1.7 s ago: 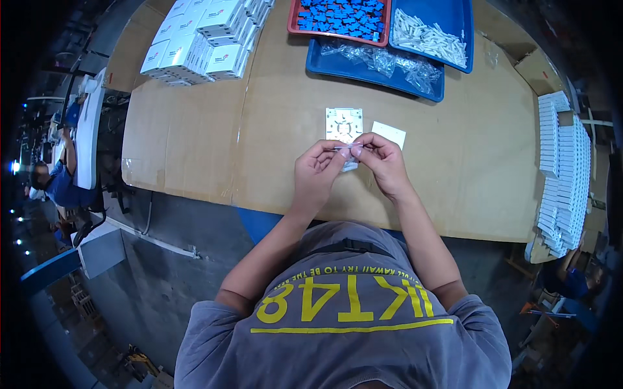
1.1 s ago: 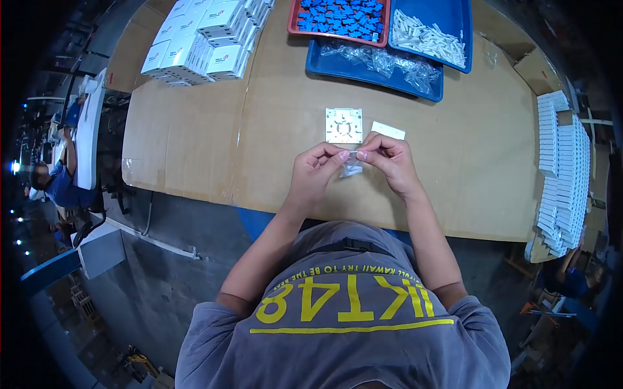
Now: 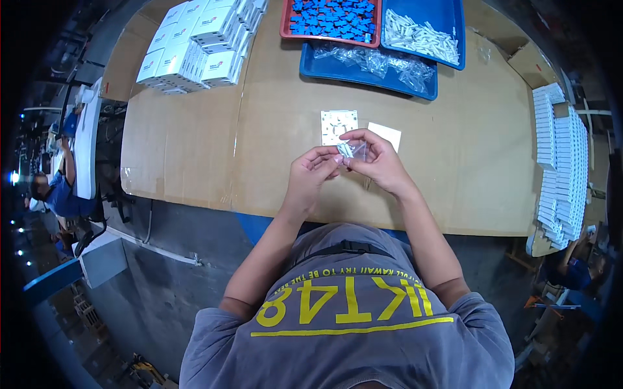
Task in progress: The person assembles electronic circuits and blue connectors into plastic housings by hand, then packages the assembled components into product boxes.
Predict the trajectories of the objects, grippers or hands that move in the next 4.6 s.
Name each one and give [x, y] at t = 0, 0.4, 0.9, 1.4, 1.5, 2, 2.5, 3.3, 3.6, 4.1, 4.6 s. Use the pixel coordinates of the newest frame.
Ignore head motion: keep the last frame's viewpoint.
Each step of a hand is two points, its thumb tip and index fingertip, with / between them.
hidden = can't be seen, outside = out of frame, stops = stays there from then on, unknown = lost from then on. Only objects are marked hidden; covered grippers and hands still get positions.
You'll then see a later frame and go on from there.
small clear bag of screws and wall plugs: [352, 151] [350, 149] [340, 152] [335, 154] [337, 153] [340, 153] [341, 138] [343, 127] [340, 129] [343, 129] [341, 136]
left hand: [335, 157]/[337, 152] [336, 157]/[337, 151] [328, 154]/[328, 141] [327, 153]/[327, 140] [329, 153]/[329, 141] [332, 157]/[332, 143] [334, 147]/[335, 128] [336, 130]/[338, 119] [335, 131]/[333, 125] [334, 133]/[334, 130] [335, 152]/[334, 139]
right hand: [346, 160]/[342, 137] [346, 156]/[344, 140] [348, 157]/[343, 139] [346, 153]/[342, 139] [346, 154]/[343, 139] [350, 155]/[348, 140] [352, 144]/[348, 127] [355, 127]/[352, 119] [352, 131]/[352, 126] [356, 132]/[356, 129] [358, 139]/[358, 137]

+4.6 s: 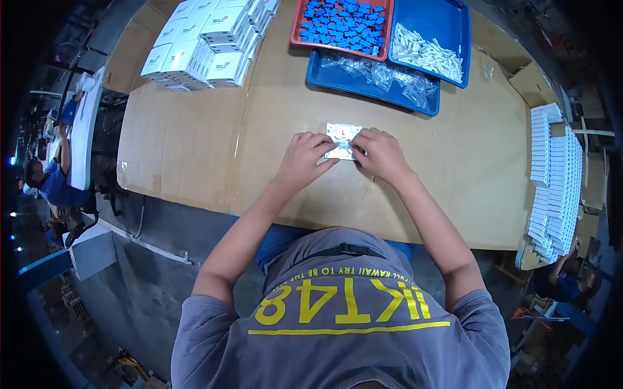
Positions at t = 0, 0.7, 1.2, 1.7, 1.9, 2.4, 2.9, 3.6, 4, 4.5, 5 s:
small blue connector: hidden hidden hidden [340, 2] outside [409, 37] [392, 78] [339, 135] [336, 135] [340, 135] [333, 132]
left hand: [335, 160]/[335, 148] [337, 165]/[338, 148] [340, 166]/[330, 129] [341, 166]/[332, 131] [340, 166]/[332, 131] stops
right hand: [359, 149]/[358, 147] [358, 149]/[357, 145] [345, 13]/[346, 8] [339, 6]/outside outside [416, 40]/[416, 29] [389, 92]/[393, 70] [342, 143]/[341, 130] [339, 142]/[338, 131] [337, 149]/[338, 135] [378, 167]/[380, 144]

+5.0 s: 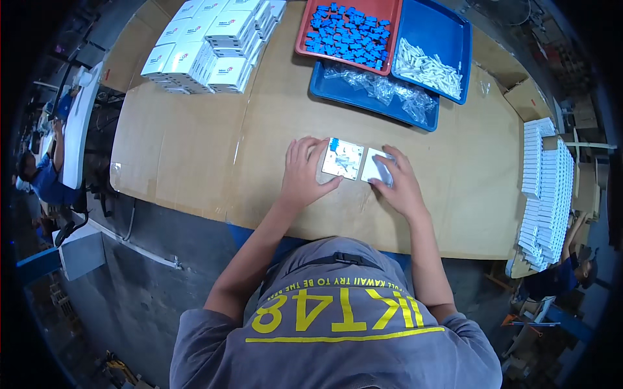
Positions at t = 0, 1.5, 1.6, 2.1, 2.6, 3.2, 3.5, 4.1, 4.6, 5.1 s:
small clear bag of screws and wall plugs: [344, 160] [335, 174] [325, 181] [340, 189] [348, 189] [347, 192] [346, 194] stops
white square plastic housing base: [343, 159] [337, 178] [329, 183] [344, 192] [351, 192] [351, 194] [350, 196] [348, 198] stops
white square plastic housing lid: [379, 167] [398, 156] [417, 151] [417, 157] [383, 170] [355, 174] [352, 181] [349, 186] stops
small blue connector: [334, 145] [357, 180] [347, 188] [358, 206] [365, 205] [365, 206] [365, 206] [362, 207] stops
left hand: [340, 179]/[328, 142] [299, 161]/[333, 152] [298, 162]/[337, 159] [320, 169]/[360, 175] [327, 169]/[366, 177] [329, 172]/[361, 175] [329, 173]/[361, 172] [329, 175]/[358, 175] [332, 176]/[357, 177] [335, 177]/[357, 179]
right hand: [376, 180]/[378, 158] [393, 164]/[402, 144] [426, 155]/[416, 131] [443, 149]/[416, 125] [390, 157]/[367, 146] [361, 177]/[348, 164] [356, 183]/[344, 170] [350, 186]/[337, 176] [346, 181]/[334, 179] [343, 182]/[333, 183]

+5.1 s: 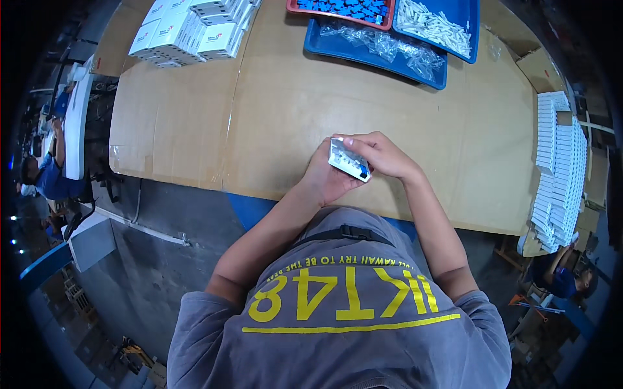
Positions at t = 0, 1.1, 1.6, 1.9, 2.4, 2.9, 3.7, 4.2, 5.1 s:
white square plastic housing base: [348, 161] [350, 161] [349, 161] [346, 167] [343, 165] [351, 180] [364, 177] [375, 146] [370, 166]
white square plastic housing lid: [346, 143] [347, 142] [345, 143] [352, 161] [353, 164] [354, 178] [367, 185] [374, 154] [370, 176]
left hand: [336, 138]/[360, 140] [331, 134]/[360, 134] [332, 133]/[360, 135] [333, 137]/[361, 138] [330, 136]/[358, 136] [353, 163]/[365, 149] [368, 209]/[397, 156] [361, 168]/[345, 109] [363, 188]/[373, 155]
right hand: [344, 142]/[335, 144] [348, 141]/[336, 136] [345, 145]/[335, 139] [349, 168]/[340, 140] [349, 184]/[340, 143] [354, 191]/[365, 133] [382, 185]/[377, 163] [377, 164]/[393, 125] [376, 187]/[382, 157]

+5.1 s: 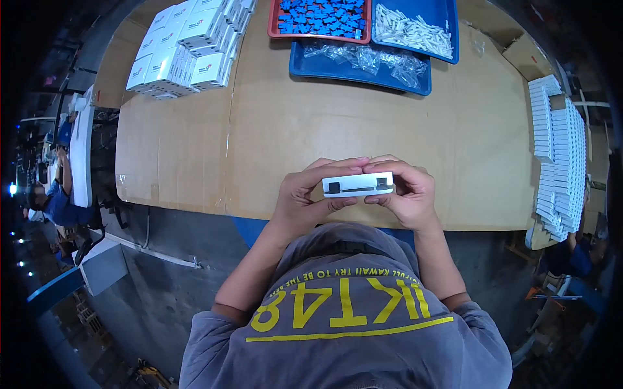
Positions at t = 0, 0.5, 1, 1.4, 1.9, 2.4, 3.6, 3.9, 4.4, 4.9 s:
white square plastic housing base: [357, 182] [353, 174] [348, 178] [345, 180] [348, 178] [355, 170] [359, 173] [363, 160] [341, 159] [351, 147]
white square plastic housing lid: [358, 192] [354, 182] [348, 185] [345, 187] [348, 184] [355, 176] [359, 179] [370, 161] [351, 159] [345, 142]
left hand: [353, 204]/[359, 171] [347, 194]/[344, 170] [350, 196]/[343, 173] [344, 199]/[339, 180] [338, 190]/[337, 173] [344, 187]/[336, 157] [341, 185]/[340, 168] [357, 215]/[341, 138] [357, 180]/[330, 135] [349, 172]/[338, 144]
right hand: [365, 201]/[368, 172] [366, 191]/[370, 159] [354, 197]/[356, 176] [363, 197]/[358, 176] [358, 192]/[353, 173] [361, 185]/[367, 159] [363, 185]/[363, 168] [381, 155]/[367, 135] [367, 158]/[359, 152] [366, 160]/[372, 132]

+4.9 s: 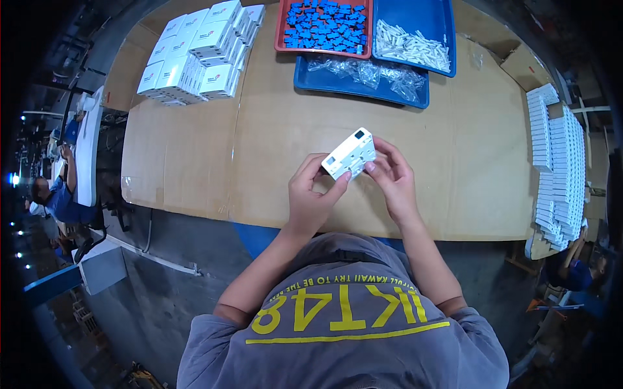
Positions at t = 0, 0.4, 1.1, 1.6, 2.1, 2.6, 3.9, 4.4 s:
white square plastic housing base: [350, 156] [383, 150] [496, 157] [550, 116] [549, 105] [550, 104] hidden hidden
white square plastic housing lid: [345, 151] [375, 147] [495, 153] [552, 114] [550, 103] [551, 102] hidden hidden
left hand: [348, 179]/[337, 153] [357, 177]/[350, 147] [369, 180]/[372, 168] [388, 193]/[390, 169] [379, 200]/[383, 175] [379, 198]/[383, 176] [399, 189]/[396, 166] [370, 182]/[370, 172]
right hand: [365, 169]/[371, 142] [367, 174]/[399, 128] [484, 153]/[508, 155] [543, 109]/[557, 124] [544, 98]/[553, 111] [544, 96]/[554, 110] [468, 169]/[469, 164] [411, 177]/[411, 170]

